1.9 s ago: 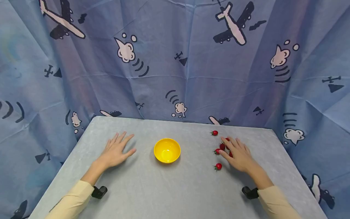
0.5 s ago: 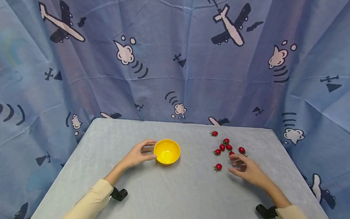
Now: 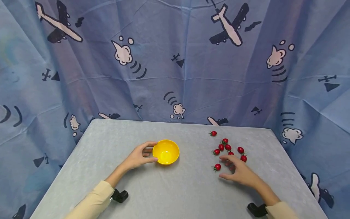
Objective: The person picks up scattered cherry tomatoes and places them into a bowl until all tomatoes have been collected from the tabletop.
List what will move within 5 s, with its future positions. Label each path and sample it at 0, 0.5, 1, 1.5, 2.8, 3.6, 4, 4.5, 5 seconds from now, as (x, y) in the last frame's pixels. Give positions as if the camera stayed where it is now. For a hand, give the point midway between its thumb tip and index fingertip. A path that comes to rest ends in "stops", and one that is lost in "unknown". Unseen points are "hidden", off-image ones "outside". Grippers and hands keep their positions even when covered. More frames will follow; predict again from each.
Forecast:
red cherry tomato: (218, 167) (217, 166) (214, 159) (201, 152) (176, 149) (163, 152) stops
right hand: (224, 166) (220, 168) (217, 160) (204, 153) (179, 150) (209, 146) (232, 146) (247, 152) (249, 157)

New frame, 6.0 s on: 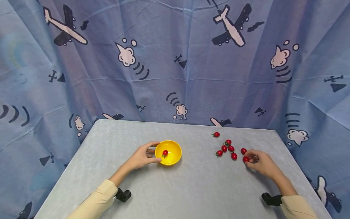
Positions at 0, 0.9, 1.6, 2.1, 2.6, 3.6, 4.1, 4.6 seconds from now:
red cherry tomato: (246, 159) (248, 158) (231, 146) (208, 142) (188, 145) (171, 159) stops
right hand: (250, 160) (252, 159) (235, 147) (215, 142) (194, 147) (191, 148) (212, 146) (235, 146)

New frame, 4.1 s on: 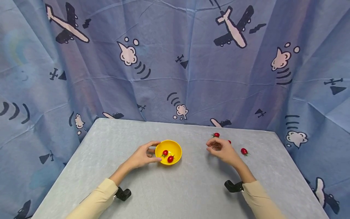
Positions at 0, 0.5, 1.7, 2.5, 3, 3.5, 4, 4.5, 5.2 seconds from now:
red cherry tomato: (244, 151) (244, 151) (244, 151) (244, 151) (243, 145) (227, 139) (208, 138) (191, 141) (178, 147)
right hand: (212, 147) (235, 147) (251, 149) (248, 151) (246, 145) (231, 139) (213, 138) (196, 141) (182, 147)

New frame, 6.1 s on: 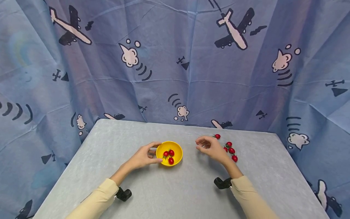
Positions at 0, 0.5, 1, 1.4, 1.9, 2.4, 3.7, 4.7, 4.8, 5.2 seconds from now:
red cherry tomato: (235, 158) (235, 158) (235, 158) (235, 158) (235, 158) (235, 158) (234, 156) (229, 149) (227, 148) (222, 147)
right hand: (202, 145) (223, 145) (237, 149) (240, 151) (241, 156) (240, 157) (239, 156) (233, 148) (231, 148) (227, 147)

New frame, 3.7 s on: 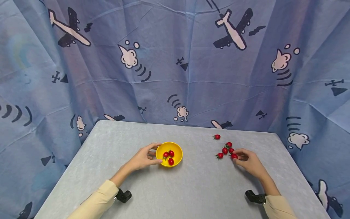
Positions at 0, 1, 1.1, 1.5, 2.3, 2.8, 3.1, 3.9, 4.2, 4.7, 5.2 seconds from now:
red cherry tomato: (234, 156) (228, 149) (227, 149) (221, 147) (202, 146) (189, 147) (183, 148) (175, 159) stops
right hand: (239, 156) (233, 149) (231, 148) (226, 148) (207, 146) (194, 148) (188, 149) (190, 150) (201, 149) (222, 146) (241, 147)

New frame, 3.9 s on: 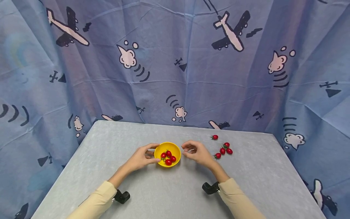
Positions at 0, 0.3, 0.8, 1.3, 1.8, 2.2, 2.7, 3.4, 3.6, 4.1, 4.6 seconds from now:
red cherry tomato: (229, 151) (229, 151) (229, 151) (229, 151) (229, 151) (229, 151) (229, 150) (234, 148) (234, 148) (223, 147) (207, 146)
right hand: (188, 150) (199, 149) (220, 146) (239, 147) (236, 151) (234, 151) (234, 150) (239, 148) (239, 148) (227, 147) (213, 146)

